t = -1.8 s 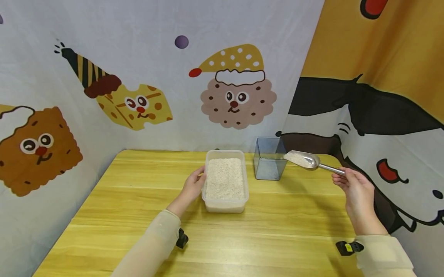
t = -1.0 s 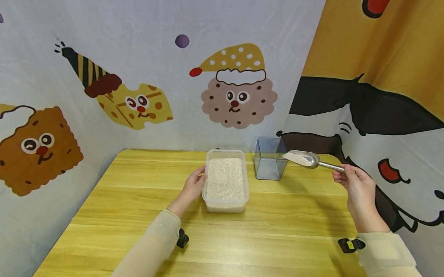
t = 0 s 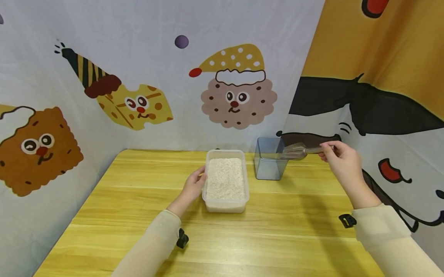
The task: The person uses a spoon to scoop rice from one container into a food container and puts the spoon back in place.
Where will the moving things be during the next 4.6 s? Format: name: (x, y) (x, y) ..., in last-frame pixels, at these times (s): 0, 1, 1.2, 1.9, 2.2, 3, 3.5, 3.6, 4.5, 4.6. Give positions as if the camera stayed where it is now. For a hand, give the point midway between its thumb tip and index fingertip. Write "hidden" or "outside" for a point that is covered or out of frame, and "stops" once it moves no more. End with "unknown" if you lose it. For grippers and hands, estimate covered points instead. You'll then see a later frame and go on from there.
metal scoop: (300, 152) (292, 153) (288, 153) (259, 159) (247, 163) (238, 164) (238, 169) (238, 171) (237, 180) (236, 182)
right hand: (324, 146) (321, 159) (317, 160) (287, 163) (272, 165) (250, 171) (248, 175) (248, 176) (252, 179) (252, 179)

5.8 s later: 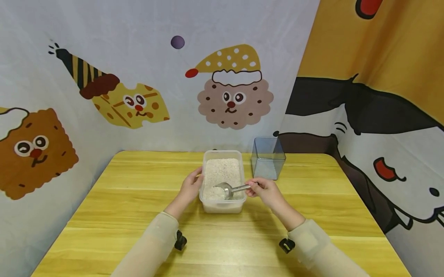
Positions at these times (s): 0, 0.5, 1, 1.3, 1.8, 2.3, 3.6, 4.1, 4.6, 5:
metal scoop: (228, 190) (227, 186) (233, 181) (235, 181) (238, 177) (242, 173) (275, 149) (290, 150) (296, 152) (302, 156)
right hand: (249, 184) (253, 182) (260, 179) (263, 180) (266, 178) (270, 173) (305, 155) (320, 156) (328, 159) (333, 163)

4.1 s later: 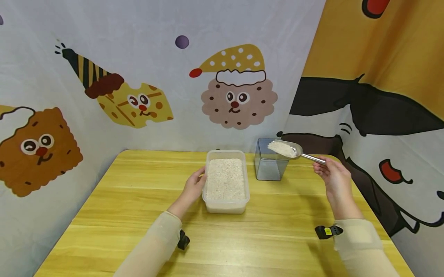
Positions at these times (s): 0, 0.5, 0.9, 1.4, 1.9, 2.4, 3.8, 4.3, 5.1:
metal scoop: (294, 151) (301, 153) (306, 157) (307, 159) (307, 158) (305, 157) (297, 152) (291, 154) (258, 158)
right hand: (325, 157) (333, 160) (339, 164) (340, 164) (339, 162) (338, 160) (324, 148) (322, 159) (287, 162)

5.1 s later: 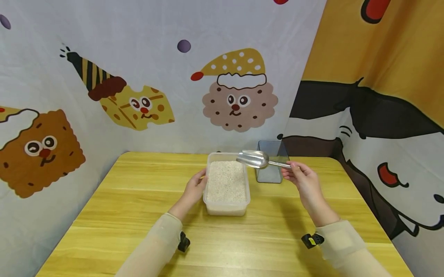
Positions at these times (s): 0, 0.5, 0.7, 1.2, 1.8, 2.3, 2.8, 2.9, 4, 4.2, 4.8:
metal scoop: (261, 160) (246, 168) (243, 170) (237, 169) (238, 171) (238, 179) (236, 184) (237, 185) (232, 191) (232, 192) (233, 188)
right hand: (291, 163) (271, 168) (265, 170) (250, 175) (248, 177) (250, 180) (252, 180) (253, 180) (251, 185) (252, 186) (260, 181)

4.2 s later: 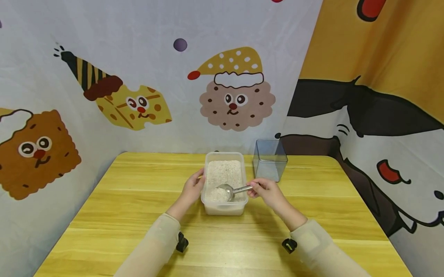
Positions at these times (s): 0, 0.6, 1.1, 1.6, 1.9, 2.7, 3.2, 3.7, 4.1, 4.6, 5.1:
metal scoop: (230, 192) (231, 187) (235, 184) (239, 180) (243, 178) (257, 163) (271, 155) (284, 156) (294, 157) (303, 159) (307, 160)
right hand: (250, 185) (258, 180) (262, 181) (267, 179) (271, 178) (287, 166) (301, 161) (314, 163) (324, 165) (335, 167) (340, 167)

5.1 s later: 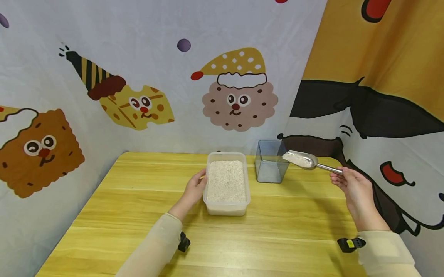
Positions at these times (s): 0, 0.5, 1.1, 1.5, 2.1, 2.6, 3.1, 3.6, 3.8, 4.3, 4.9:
metal scoop: (309, 161) (309, 160) (305, 157) (300, 155) (296, 154) (291, 155) (282, 155) (263, 159) (255, 162) (243, 169) (237, 170)
right hand: (343, 168) (343, 164) (337, 156) (326, 151) (323, 151) (323, 160) (312, 162) (292, 164) (285, 165) (268, 168) (252, 174)

